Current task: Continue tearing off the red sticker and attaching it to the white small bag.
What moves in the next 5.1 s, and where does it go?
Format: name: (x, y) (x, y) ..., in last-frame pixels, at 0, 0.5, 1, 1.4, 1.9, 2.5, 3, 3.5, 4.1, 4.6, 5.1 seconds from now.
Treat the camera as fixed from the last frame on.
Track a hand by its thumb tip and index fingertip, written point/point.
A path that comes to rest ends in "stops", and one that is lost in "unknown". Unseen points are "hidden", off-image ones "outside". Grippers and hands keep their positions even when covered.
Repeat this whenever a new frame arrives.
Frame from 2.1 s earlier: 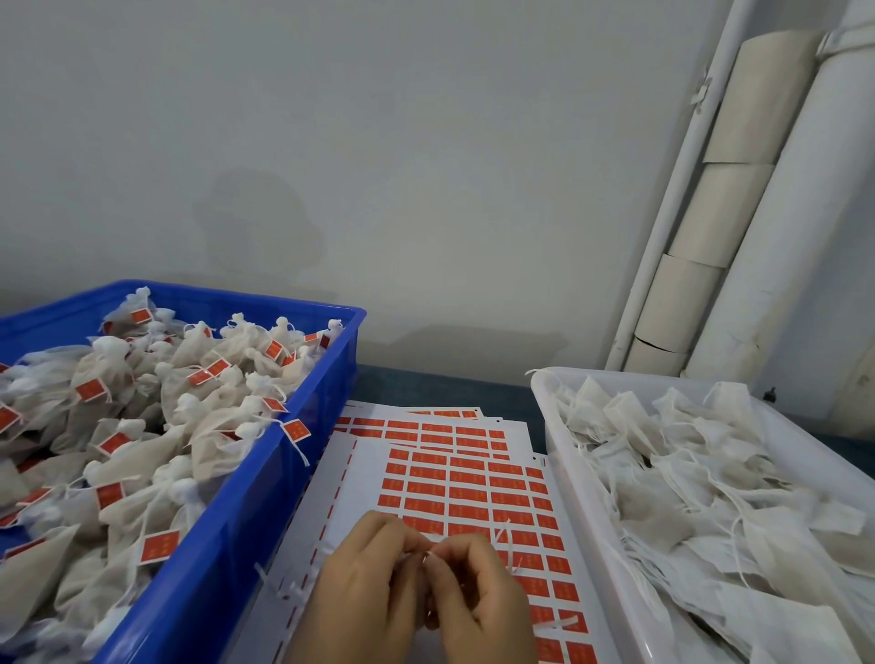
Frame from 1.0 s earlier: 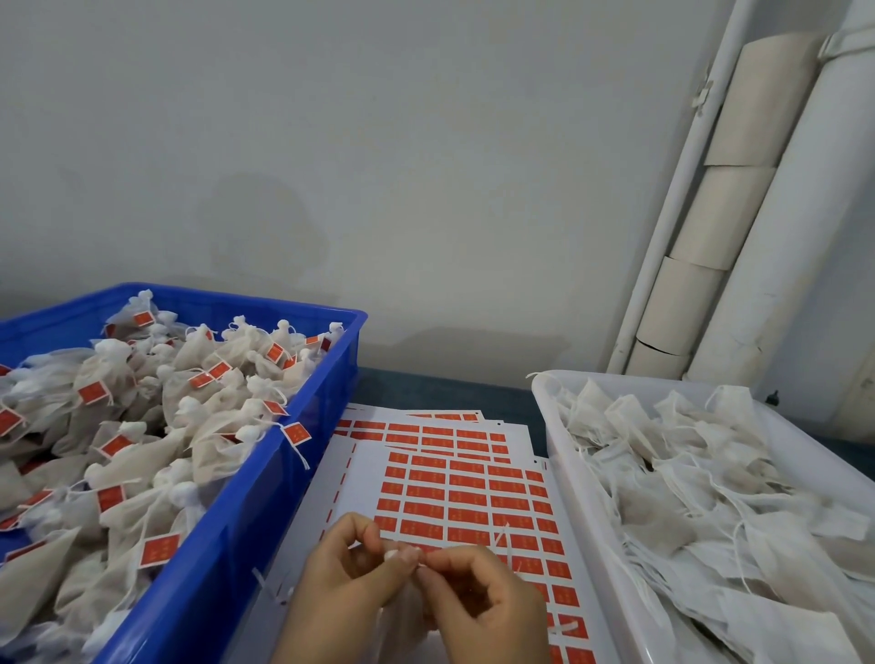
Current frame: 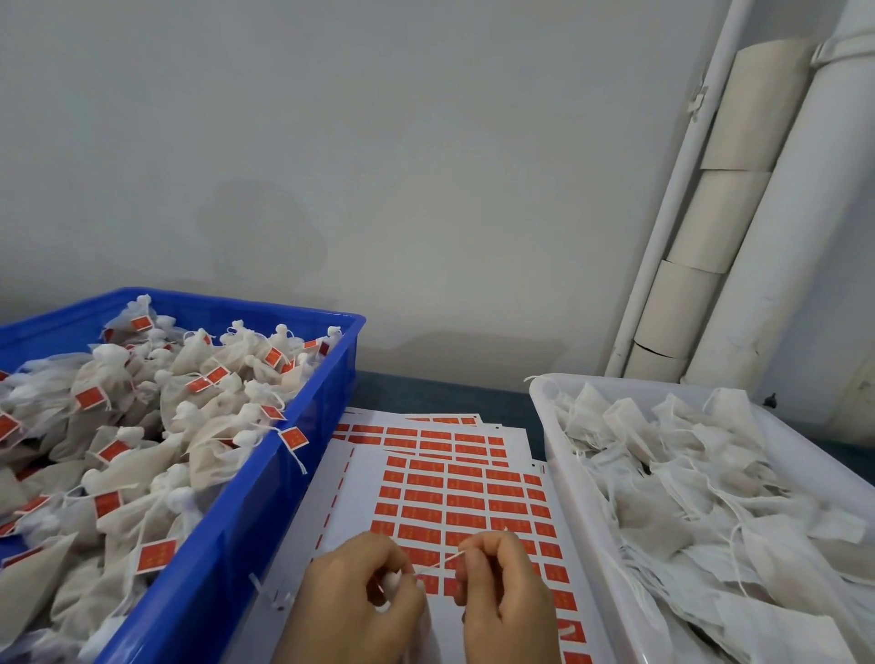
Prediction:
small white drawstring tea bag (first): (410, 619) (401, 632) (302, 549) (342, 590) (313, 567) (317, 573) (317, 583) (311, 582) (302, 569) hidden hidden
left hand: (426, 554)/(417, 555) (401, 555)/(413, 583) (331, 495)/(324, 524) (384, 574)/(357, 542) (327, 528)/(324, 536) (343, 554)/(325, 551) (327, 534)/(327, 530) (324, 528)/(339, 525) (315, 487)/(333, 464) (355, 555)/(355, 533) (366, 563)/(358, 565)
right hand: (456, 537)/(463, 551) (463, 529)/(466, 545) (474, 530)/(483, 510) (377, 555)/(380, 514) (346, 574)/(359, 536) (351, 541)/(349, 542) (376, 496)/(372, 498) (318, 553)/(317, 519) outside/(307, 640) (363, 557)/(337, 537) (370, 527)/(359, 535)

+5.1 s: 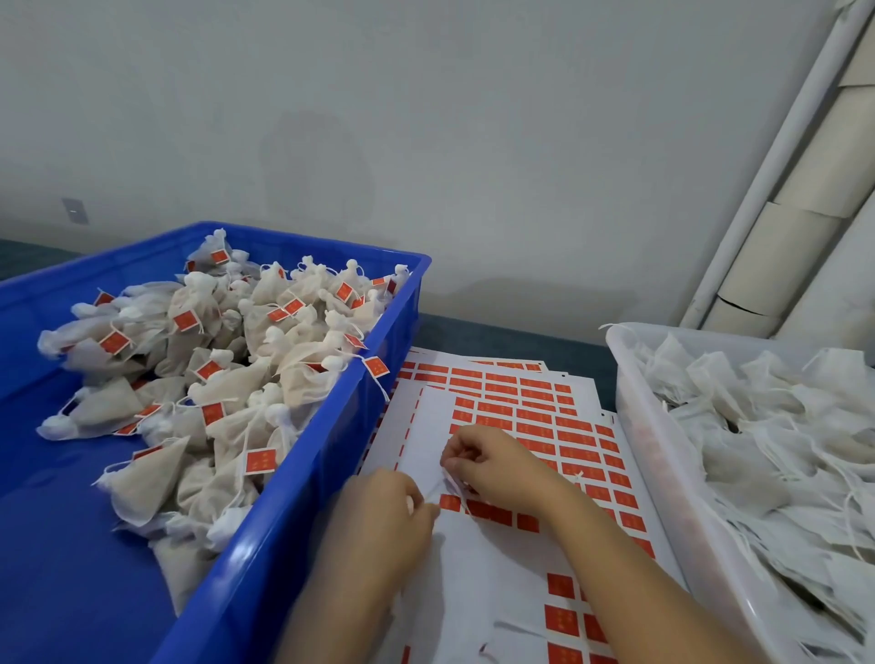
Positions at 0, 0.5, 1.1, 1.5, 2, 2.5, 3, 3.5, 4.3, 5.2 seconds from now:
red sticker label: (463, 507) (463, 507) (463, 507) (463, 507) (463, 507) (463, 507) (463, 507) (452, 508) (519, 466) (589, 578)
left hand: (442, 489)/(432, 490) (431, 509)/(431, 495) (431, 511)/(433, 490) (431, 514)/(437, 477) (434, 515)/(435, 482) (432, 517)/(427, 481) (434, 514)/(428, 478) (432, 511)/(426, 475) (431, 511)/(427, 478) (458, 420)/(493, 383)
right hand: (442, 457)/(434, 463) (457, 480)/(451, 486) (474, 453)/(479, 471) (482, 462)/(467, 451) (433, 506)/(416, 504) (448, 486)/(432, 484) (445, 481)/(426, 478) (439, 492)/(424, 481) (527, 441)/(526, 448) (579, 535)/(551, 533)

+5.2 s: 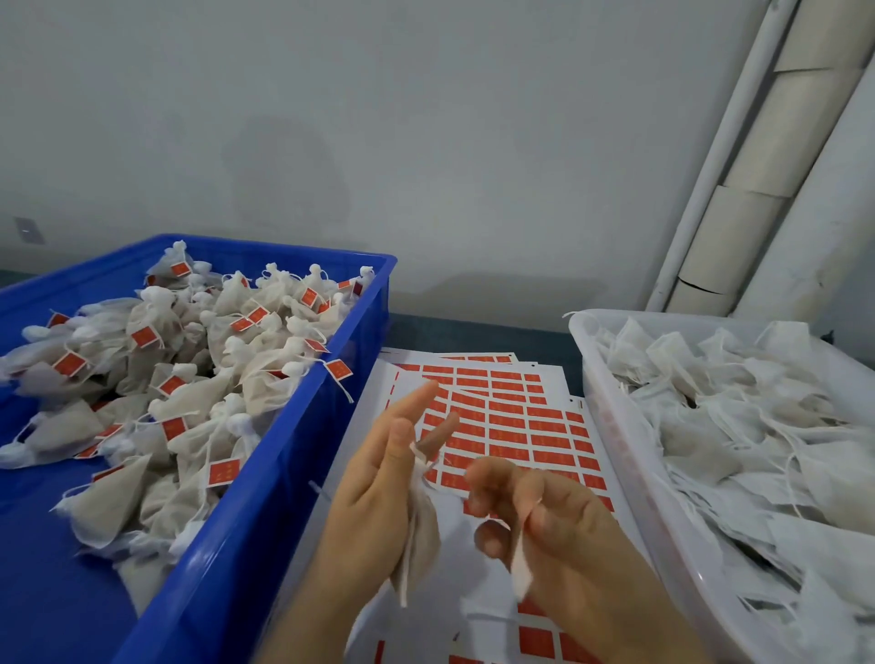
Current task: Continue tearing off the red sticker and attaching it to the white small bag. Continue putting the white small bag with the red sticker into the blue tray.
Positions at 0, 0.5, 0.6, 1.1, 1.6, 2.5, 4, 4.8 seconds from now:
small white drawstring tea bag (first): (417, 527) (474, 551) (528, 534) (543, 523) (539, 522) (506, 526) (476, 528) (494, 503)
red sticker label: (524, 555) (514, 510) (570, 518) (606, 498) (591, 491) (543, 496) (572, 487) (533, 533)
left hand: (412, 416)/(448, 377) (394, 408)/(458, 399) (367, 391)/(422, 384) (445, 428)/(479, 430) (454, 505)/(462, 491) (446, 526)/(443, 515) (516, 515)/(490, 467) (449, 464)/(450, 492)
right hand: (521, 516)/(502, 517) (516, 513)/(499, 516) (589, 492)/(558, 499) (619, 475)/(580, 459) (598, 457)/(539, 446) (574, 495)/(510, 467) (588, 469)/(528, 448) (515, 507)/(509, 528)

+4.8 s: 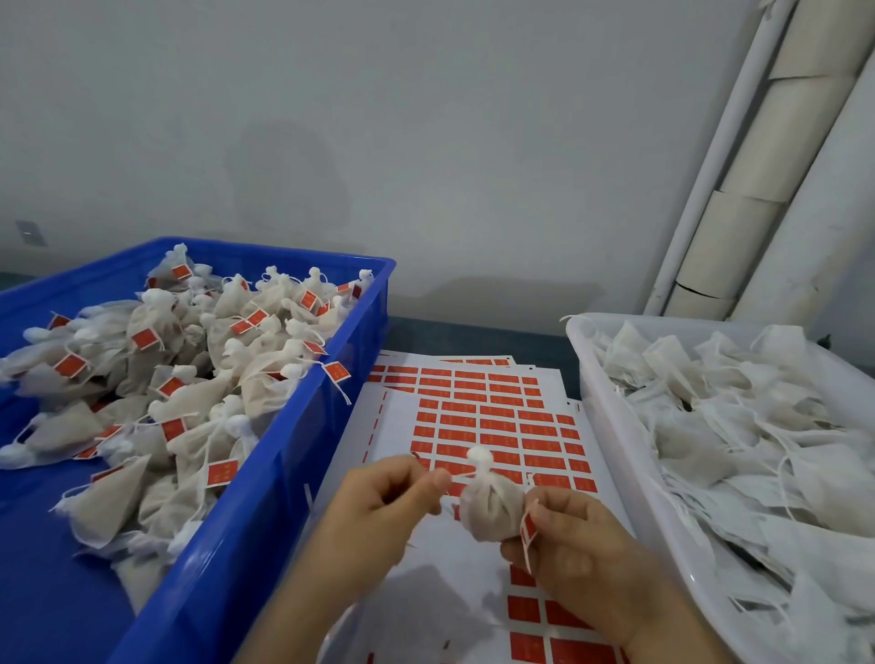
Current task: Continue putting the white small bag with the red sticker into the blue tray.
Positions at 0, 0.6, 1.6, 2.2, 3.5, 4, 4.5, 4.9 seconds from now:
small white drawstring tea bag (first): (489, 504) (488, 565) (492, 608) (477, 597) (475, 572) (476, 565) (476, 560) (478, 552)
red sticker label: (528, 534) (531, 492) (500, 496) (489, 491) (477, 478) (474, 480) (471, 481) (475, 487)
left hand: (444, 465)/(446, 493) (473, 489)/(498, 474) (516, 543)/(519, 454) (511, 510)/(481, 447) (473, 487)/(456, 470) (472, 486)/(474, 467) (471, 485)/(466, 477) (472, 490)/(469, 479)
right hand: (510, 507)/(504, 529) (535, 479)/(515, 482) (496, 498)/(489, 492) (493, 491)/(495, 453) (470, 493)/(477, 481) (466, 486)/(466, 482) (461, 491)/(466, 482) (469, 481)/(475, 480)

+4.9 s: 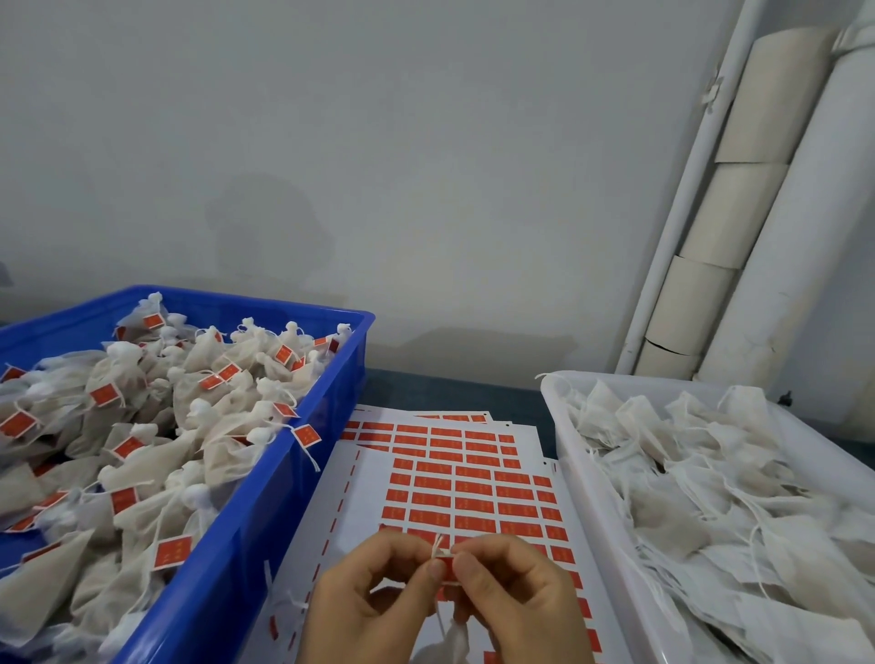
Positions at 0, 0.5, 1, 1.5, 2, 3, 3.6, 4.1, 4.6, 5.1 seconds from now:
small white drawstring tea bag (first): (446, 648) (443, 640) (426, 646) (334, 334) (288, 383) (296, 378) stops
red sticker label: (446, 564) (436, 558) (442, 565) (340, 340) hidden hidden hidden hidden hidden hidden
small white drawstring tea bag (second): hidden hidden hidden hidden hidden hidden (425, 600) (407, 619) (393, 594) (410, 609)
left hand: (443, 568)/(439, 555) (427, 550)/(423, 548) (427, 551)/(425, 553) (344, 491)/(361, 498) (378, 518)/(383, 506) (410, 525)/(393, 508) (455, 525)/(443, 469) (432, 550)/(428, 541) (423, 562)/(418, 562) (446, 567)/(442, 568)
right hand: (440, 557)/(446, 556) (424, 564)/(446, 520) (407, 586)/(422, 543) (363, 315)/(367, 307) (312, 384)/(306, 368) (660, 385)/(662, 385) (426, 515)/(421, 520) (441, 568)/(450, 555) (479, 541)/(493, 567) (433, 540)/(428, 601)

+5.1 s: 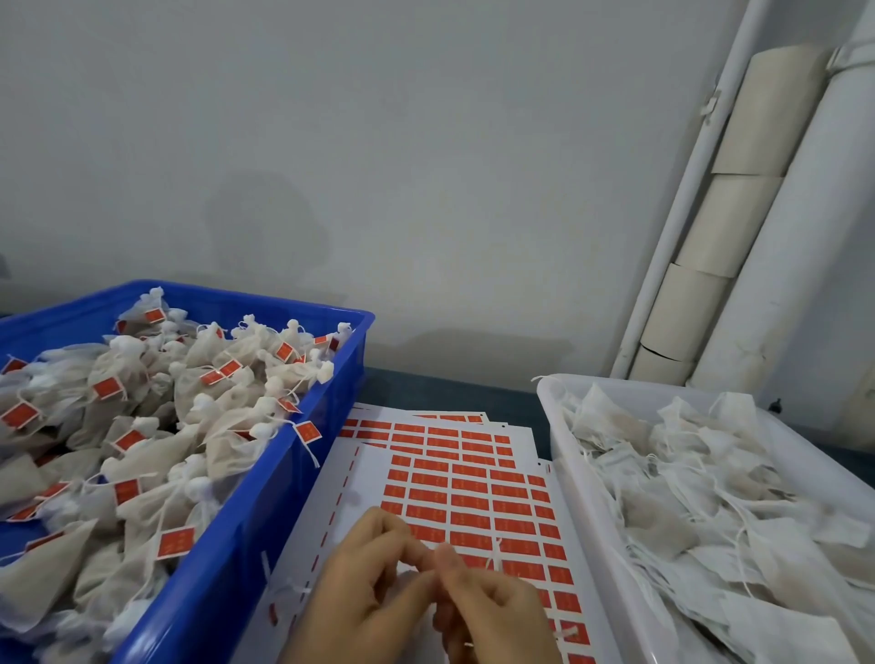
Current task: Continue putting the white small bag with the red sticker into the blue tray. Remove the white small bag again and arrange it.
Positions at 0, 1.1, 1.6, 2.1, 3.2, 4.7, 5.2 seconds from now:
small white drawstring tea bag (second): (407, 602) (423, 596) (428, 574) (424, 573) (434, 623) (425, 630) (443, 620)
left hand: (442, 562)/(439, 564) (409, 617)/(394, 603) unknown

